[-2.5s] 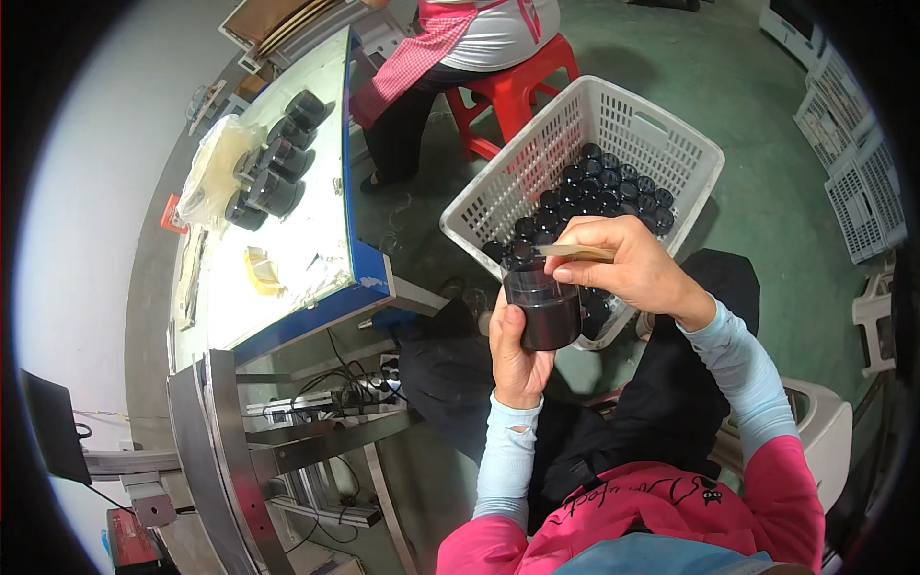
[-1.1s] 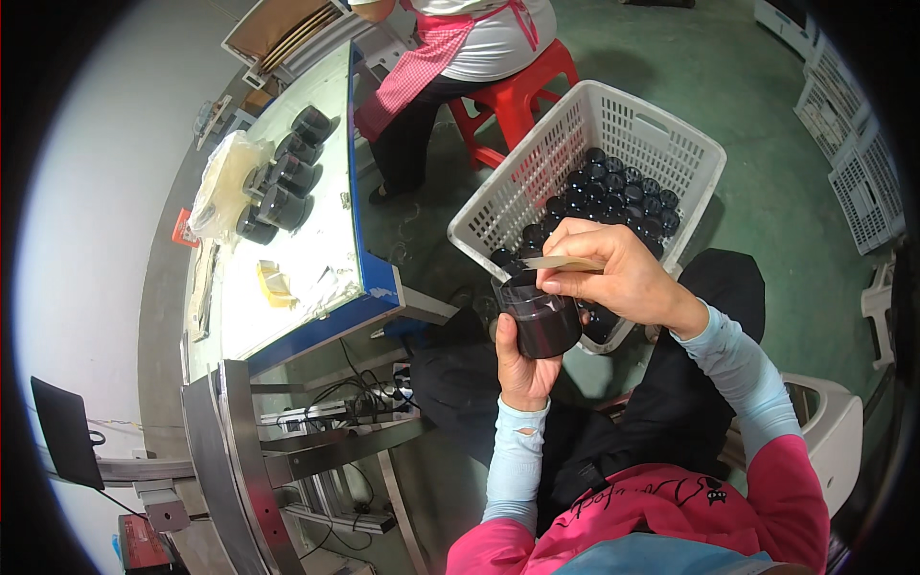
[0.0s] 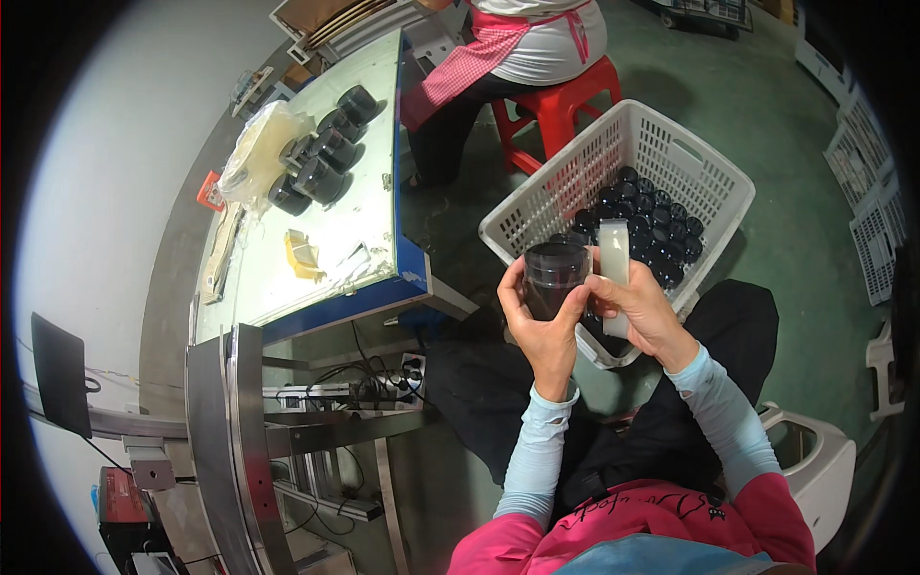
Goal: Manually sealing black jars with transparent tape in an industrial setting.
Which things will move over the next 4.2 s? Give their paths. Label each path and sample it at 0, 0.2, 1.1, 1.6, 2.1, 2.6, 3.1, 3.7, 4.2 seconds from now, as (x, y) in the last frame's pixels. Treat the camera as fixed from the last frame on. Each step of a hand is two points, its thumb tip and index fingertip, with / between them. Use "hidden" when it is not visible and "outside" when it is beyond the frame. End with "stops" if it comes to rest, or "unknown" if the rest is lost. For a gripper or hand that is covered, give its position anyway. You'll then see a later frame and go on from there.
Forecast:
black jar: (556, 282) (555, 282) (558, 279) (483, 239) (339, 203) (327, 195) (328, 177) stops
stack of clear sealing bands: (614, 262) (612, 263) (615, 260) (636, 258) (661, 257) (663, 261) (689, 235) (712, 214) (699, 217)
clear plastic sealing band: (556, 260) (556, 261) (559, 258) (477, 220) (335, 191) (320, 186) hidden hidden hidden
clear plastic sealing band: hidden hidden hidden hidden hidden hidden hidden (681, 198) (675, 216)
left hand: (587, 283)/(528, 259) (583, 281)/(525, 258) (582, 277)/(527, 255) (505, 250)/(481, 220) (361, 200)/(341, 195) (345, 196)/(324, 195) (353, 195)/(328, 179) (528, 275)/(524, 271) (553, 288)/(545, 261)
right hand: (591, 277)/(576, 258) (590, 277)/(574, 257) (591, 276)/(577, 256) (623, 258)/(606, 228) (645, 263)/(632, 234) (647, 265)/(637, 242) (679, 232)/(667, 220) (695, 218)/(698, 227) (679, 228)/(683, 235)

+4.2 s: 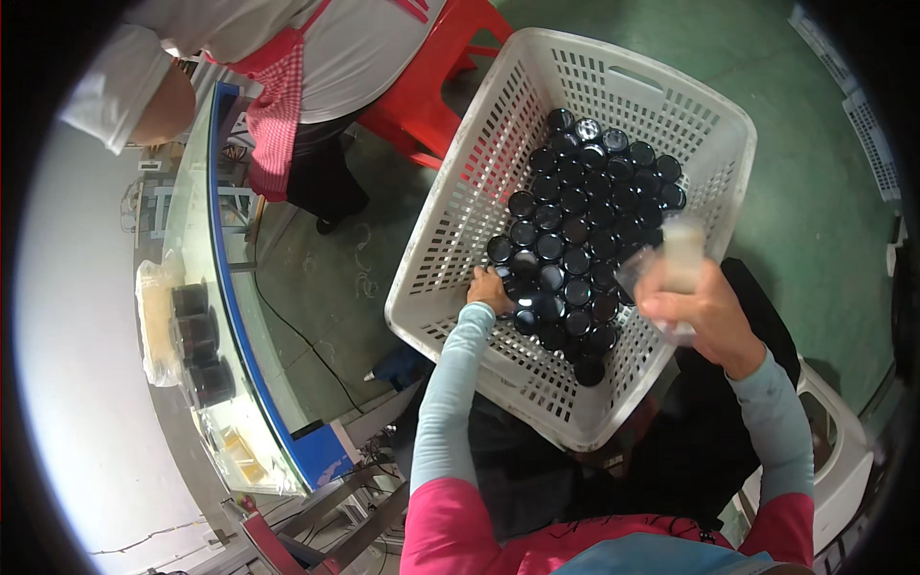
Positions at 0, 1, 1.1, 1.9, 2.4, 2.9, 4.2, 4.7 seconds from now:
black jar: (497, 292) (516, 504) (519, 512) (525, 535) (510, 527) (495, 526) (482, 516) (480, 505)
stack of clear sealing bands: (681, 266) (613, 443) (610, 440) (574, 507) (550, 552) (543, 520) (510, 527) (500, 522)
clear plastic sealing band: (638, 273) (549, 449) (549, 445) (510, 504) (487, 542) (479, 522) (458, 532) (457, 535)
left hand: (509, 305)/(490, 273) (474, 526)/(506, 458) (485, 538)/(511, 464) (519, 571)/(520, 480) (522, 556)/(480, 475) (481, 558)/(477, 476) (457, 539)/(467, 477) (452, 528)/(468, 467)
right hand: (646, 304)/(655, 305) (563, 463)/(561, 460) (564, 459)/(562, 455) (544, 519)/(543, 502) (522, 557)/(511, 546) (516, 534)/(524, 520) (492, 545)/(492, 530) (483, 539)/(493, 533)

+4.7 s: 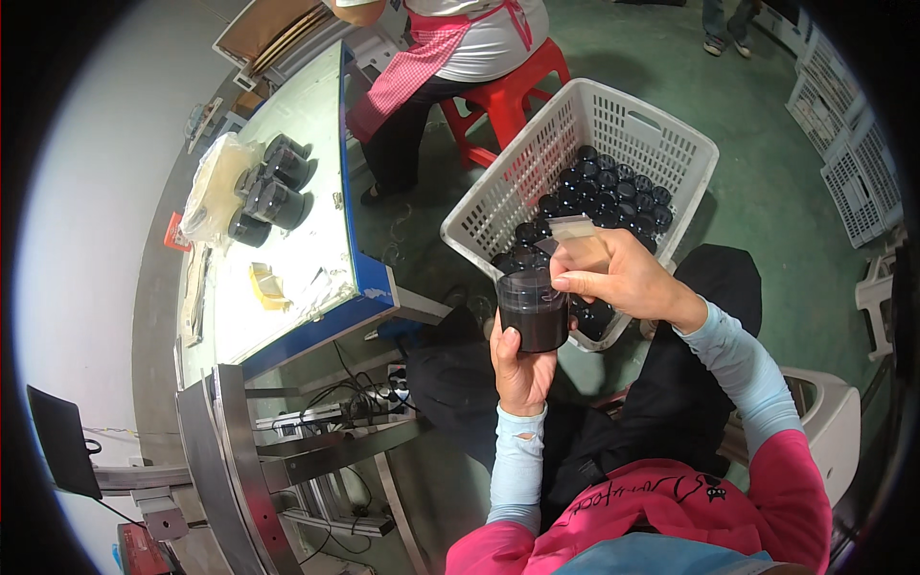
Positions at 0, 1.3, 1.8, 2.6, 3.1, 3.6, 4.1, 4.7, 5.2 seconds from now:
black jar: (533, 312) (527, 302) (510, 303) (514, 306) (516, 308) (516, 305) (407, 271) (272, 251) (264, 240)
stack of clear sealing bands: (578, 243) (576, 247) (580, 241) (571, 242) (566, 247) (566, 243) (609, 221) (658, 211) (674, 223)
clear plastic sealing band: (530, 287) (525, 273) (502, 277) (506, 280) (508, 282) (509, 280) (392, 249) (267, 242) hidden
left hand: (506, 328)/(525, 281) (555, 316)/(486, 290) (488, 323)/(502, 279) (491, 327)/(502, 281) (513, 329)/(487, 279) (513, 325)/(488, 280) (380, 305)/(408, 248) (288, 248)/(269, 252) (283, 240)/(263, 249)
right hand: (558, 279)/(564, 282) (554, 293)/(538, 247) (555, 281)/(542, 239) (544, 291)/(530, 248) (539, 299)/(526, 250) (539, 296)/(525, 248) (587, 226)/(569, 204) (640, 208)/(623, 193) (661, 217)/(645, 199)

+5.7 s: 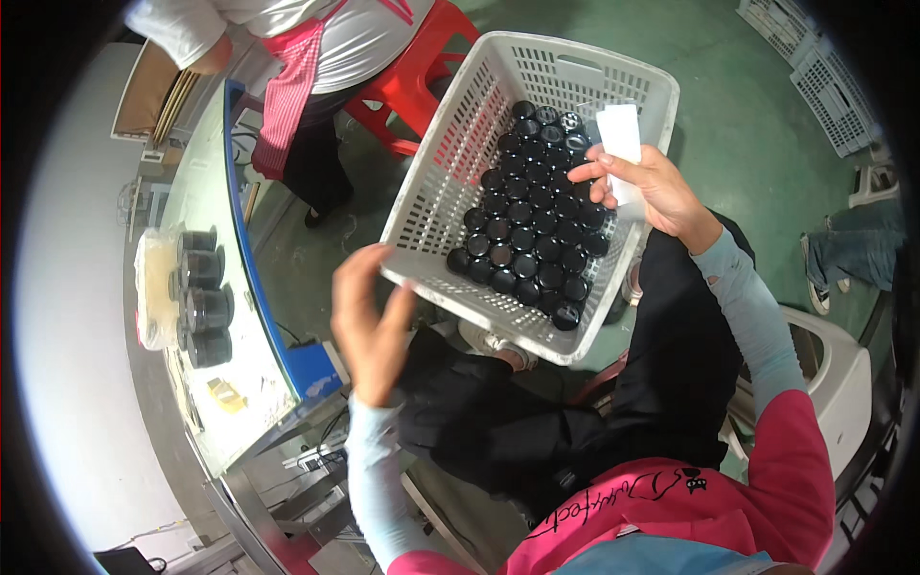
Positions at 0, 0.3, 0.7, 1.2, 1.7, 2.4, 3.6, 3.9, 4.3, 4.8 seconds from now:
black jar: hidden hidden (601, 206) (594, 198) (507, 327) (533, 382) (485, 399) (492, 389) (484, 390) (469, 389)
stack of clear sealing bands: (622, 152) (707, 128) (693, 137) (669, 134) (589, 195) (556, 294) (569, 357) (562, 380) (536, 374) (502, 338)
clear plastic sealing band: hidden hidden hidden hidden (542, 222) (506, 344) (470, 375) (473, 387) (460, 399) (443, 397)
left hand: (404, 286)/(382, 254) (559, 231)/(549, 201) (613, 219)/(617, 202) (597, 215)/(593, 179) (519, 359)/(466, 278) (558, 420)/(506, 328) (473, 424)/(458, 336) (487, 417)/(444, 340) (474, 412)/(439, 340) (431, 416)/(454, 339)
right hand: (607, 157)/(587, 154) (682, 130)/(672, 138) (691, 149)/(687, 163) (642, 157)/(643, 164) (562, 222)/(563, 231) (534, 332)/(534, 329) (535, 381)/(526, 377) (522, 404)/(505, 395) (497, 396)/(488, 392) (477, 386)/(481, 384)

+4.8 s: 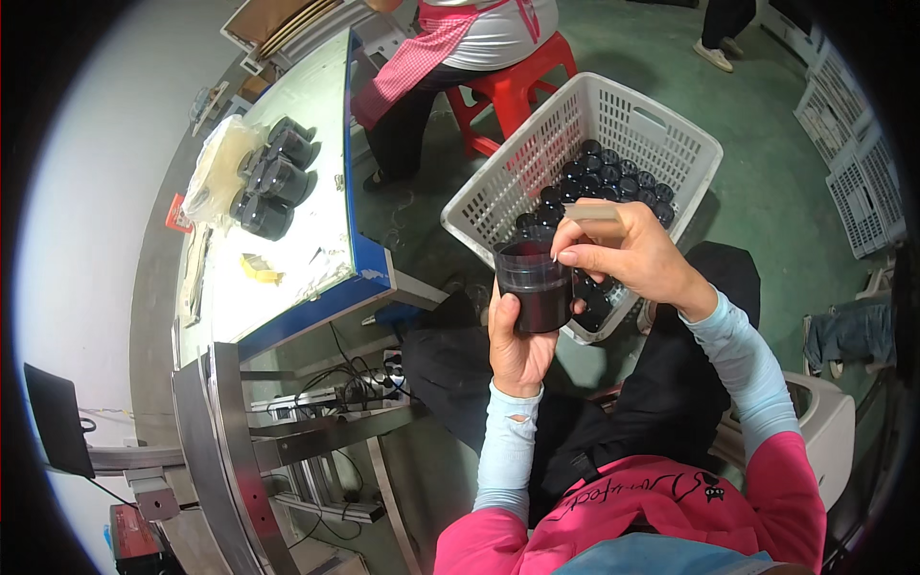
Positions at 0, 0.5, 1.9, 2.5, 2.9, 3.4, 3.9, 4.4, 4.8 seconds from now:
black jar: (535, 290) (534, 290) (522, 283) (518, 273) (323, 222) (296, 201) (290, 199) (286, 182) (291, 175)
stack of clear sealing bands: (594, 220) (588, 216) (604, 218) (609, 200) (662, 179) (676, 182) (681, 181) (680, 183) (672, 185)
clear plastic sealing band: (530, 263) (533, 264) (526, 260) (520, 248) (315, 209) (288, 192) (288, 191) (286, 176) hidden
left hand: (501, 296)/(531, 252) (494, 292)/(536, 252) (559, 289)/(488, 257) (539, 281)/(479, 250) (338, 227)/(325, 202) (319, 206)/(295, 210) (305, 204)/(289, 207) (299, 190)/(285, 201) (262, 266)/(247, 270)
right hand: (564, 256)/(565, 260) (560, 255)/(561, 259) (567, 251)/(569, 252) (576, 239)/(569, 218) (630, 199)/(621, 183) (651, 191)/(644, 182) (659, 188)/(652, 182) (656, 190)/(648, 185) (657, 188)/(648, 177)

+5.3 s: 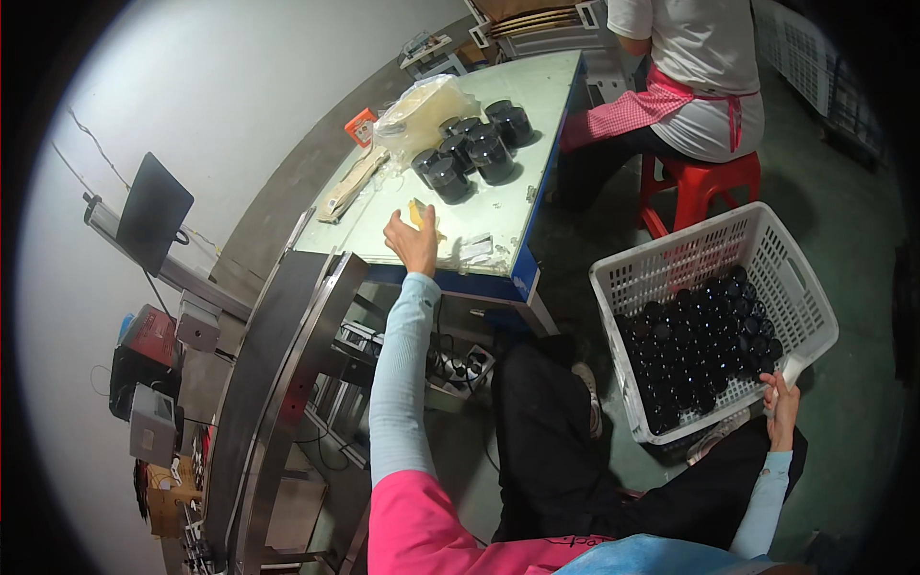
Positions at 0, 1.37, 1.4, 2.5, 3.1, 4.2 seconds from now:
black jar: hidden (636, 316) (635, 315) (687, 380) (661, 378) (678, 412)
stack of clear sealing bands: (788, 375) (809, 392) (808, 391) (750, 365) (753, 385) (724, 389)
clear plastic sealing band: hidden hidden hidden (731, 354) (724, 372) (693, 374)
left hand: (433, 209)/(400, 213) (639, 328)/(645, 309) (638, 326)/(644, 308) (689, 404)/(689, 338) (642, 380)/(666, 355) (669, 439)/(684, 377)
right hand: (778, 370)/(773, 371) (798, 392)/(791, 410) (798, 392)/(790, 409) (738, 361)/(726, 367) (736, 378)/(720, 376) (714, 382)/(710, 371)

